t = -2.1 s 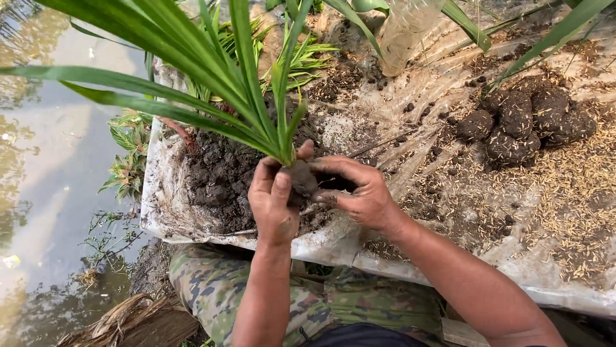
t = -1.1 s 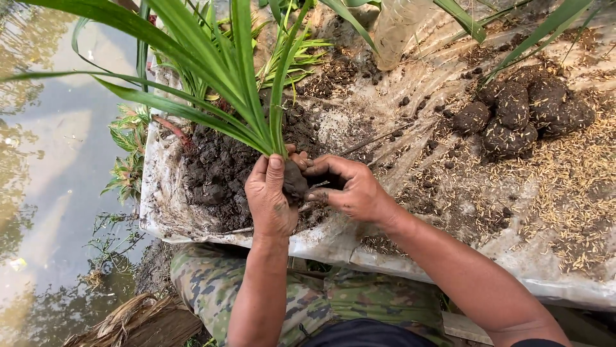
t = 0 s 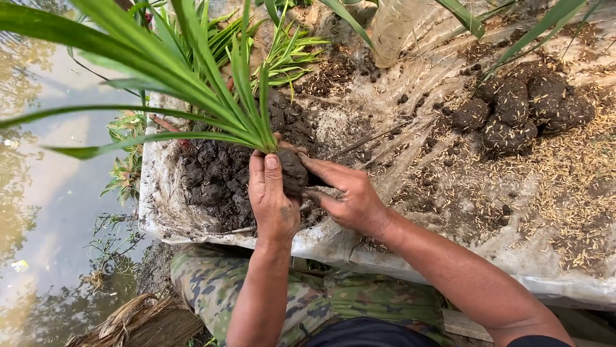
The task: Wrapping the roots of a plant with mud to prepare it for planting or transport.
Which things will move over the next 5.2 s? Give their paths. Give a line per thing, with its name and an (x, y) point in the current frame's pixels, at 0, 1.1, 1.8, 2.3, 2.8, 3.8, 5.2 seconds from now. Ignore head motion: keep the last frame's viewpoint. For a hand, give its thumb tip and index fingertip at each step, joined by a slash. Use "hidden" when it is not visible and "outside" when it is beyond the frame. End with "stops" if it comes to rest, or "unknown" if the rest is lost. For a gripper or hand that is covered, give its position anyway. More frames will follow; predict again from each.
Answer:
long-leaved green plant with mud root ball: (248, 123) (252, 122) (258, 128) (260, 132) (259, 123) (249, 136) (325, 130)
left hand: (268, 159)/(273, 137) (262, 157)/(278, 134) (270, 168)/(282, 145) (284, 170)/(288, 147) (272, 171)/(283, 136) (307, 174)/(296, 161) (299, 147)/(295, 119)
right hand: (306, 190)/(300, 159) (306, 187)/(302, 164) (308, 184)/(309, 165) (308, 175)/(306, 166) (307, 186)/(306, 151) (307, 179)/(296, 168) (335, 144)/(314, 154)

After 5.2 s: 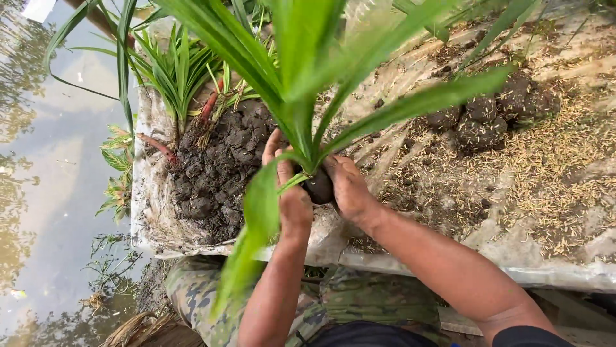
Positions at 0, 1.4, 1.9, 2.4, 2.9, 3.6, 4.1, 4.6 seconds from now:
long-leaved green plant with mud root ball: (305, 140) (288, 135) (305, 138) (297, 140) (312, 140) (159, 168) (164, 172) (173, 181)
left hand: (280, 157)/(276, 131) (297, 165)/(308, 153) (338, 171)/(321, 155) (337, 165)/(316, 137) (320, 181)/(327, 149) (210, 184)/(211, 184) (196, 188)/(217, 191) (199, 196)/(219, 199)
right hand: (315, 153)/(297, 163) (324, 155)/(303, 154) (323, 155)/(308, 154) (334, 152)/(309, 155) (345, 146)/(325, 124) (234, 301)/(235, 285) unknown

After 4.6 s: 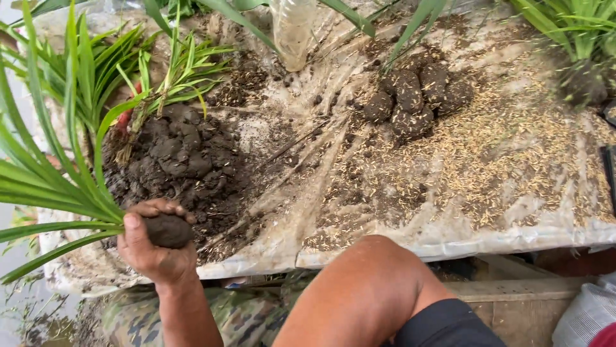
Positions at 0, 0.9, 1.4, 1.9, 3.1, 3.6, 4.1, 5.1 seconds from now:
long-leaved green plant with mud root ball: (91, 202) (107, 206) (114, 210) (119, 214) (133, 207) (129, 213) stops
left hand: (129, 216)/(155, 216) (156, 219)/(176, 217) (161, 225)/(179, 223) (165, 226)/(182, 225) (174, 219)/(190, 220) (171, 225)/(187, 224) stops

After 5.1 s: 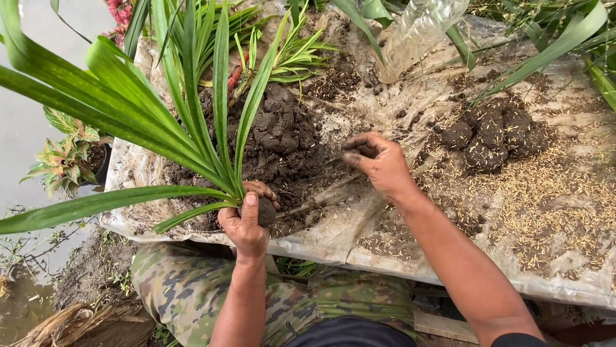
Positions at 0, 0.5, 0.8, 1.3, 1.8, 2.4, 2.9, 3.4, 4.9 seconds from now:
long-leaved green plant with mud root ball: (216, 172) (220, 171) (218, 173) (223, 174) (228, 171) (243, 170) (257, 175) (254, 177) (249, 182)
small pinch of dark mud: (362, 152) (357, 149) (353, 155) (357, 150) (347, 157) (330, 183) (291, 212) hidden hidden
left hand: (248, 192)/(259, 196) (252, 192)/(263, 197) (252, 195)/(262, 198) (257, 197)/(267, 200) (257, 196)/(272, 199) (238, 205)/(264, 184) (254, 213)/(259, 177) (272, 221)/(258, 183) (263, 217)/(269, 185)
right hand: (345, 159)/(346, 145) (355, 150)/(352, 139) (347, 158)/(350, 146) (363, 146)/(358, 136) (348, 166)/(343, 154) (323, 198)/(318, 180) (288, 220)/(283, 196) (289, 214)/(283, 202) (282, 214)/(275, 197)

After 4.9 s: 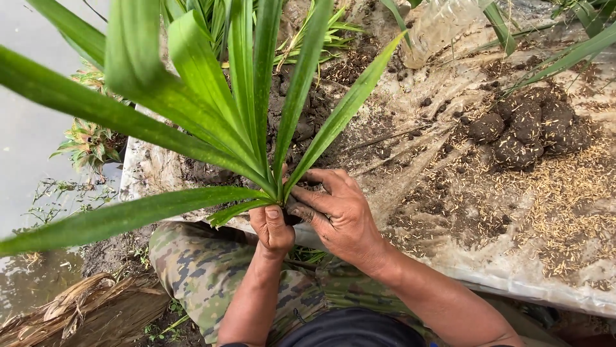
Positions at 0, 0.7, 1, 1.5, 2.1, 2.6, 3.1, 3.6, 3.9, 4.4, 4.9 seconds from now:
long-leaved green plant with mud root ball: (262, 169) (256, 166) (256, 168) (265, 168) (266, 166) (270, 164) (269, 165) (283, 171) (282, 166) (288, 170) (290, 172)
left hand: (274, 204)/(282, 172) (276, 204)/(279, 178) (267, 202)/(273, 174) (283, 206)/(282, 173) (264, 202)/(306, 191) (272, 198)/(287, 165) (285, 200)/(290, 175) (282, 211)/(293, 184) (271, 205)/(297, 165) (306, 215)/(306, 188) (304, 213)/(303, 180)
right hand: (293, 203)/(287, 185) (299, 220)/(294, 176) (291, 209)/(288, 189) (297, 216)/(289, 195) (291, 212)/(302, 169) (297, 226)/(284, 209) (301, 223)/(295, 194) (313, 216)/(307, 193) (304, 220)/(305, 182) (304, 232)/(318, 190) (296, 229)/(309, 201)

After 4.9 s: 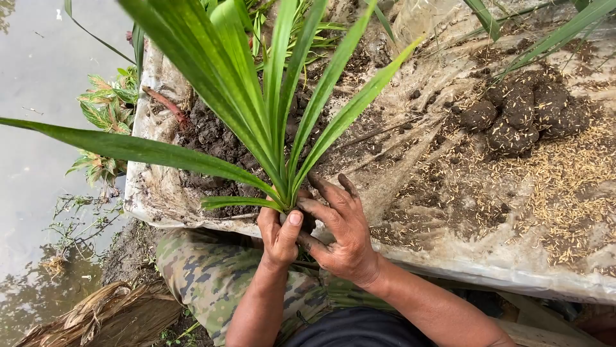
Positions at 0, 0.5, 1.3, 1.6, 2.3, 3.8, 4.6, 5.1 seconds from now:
long-leaved green plant with mud root ball: (279, 173) (284, 176) (275, 179) (277, 177) (282, 175) (263, 161) (207, 164) (205, 164)
left hand: (296, 213)/(294, 181) (291, 216)/(288, 168) (289, 220)/(285, 170) (287, 218)/(284, 169) (288, 213)/(284, 168) (278, 201)/(292, 163) (214, 196)/(237, 171) (214, 196)/(235, 172)
right hand: (288, 229)/(297, 201) (295, 234)/(312, 204) (294, 237)/(298, 197) (305, 222)/(302, 193) (312, 239)/(292, 219) (309, 218)/(310, 185) (335, 148)/(338, 129) (321, 136)/(311, 115)

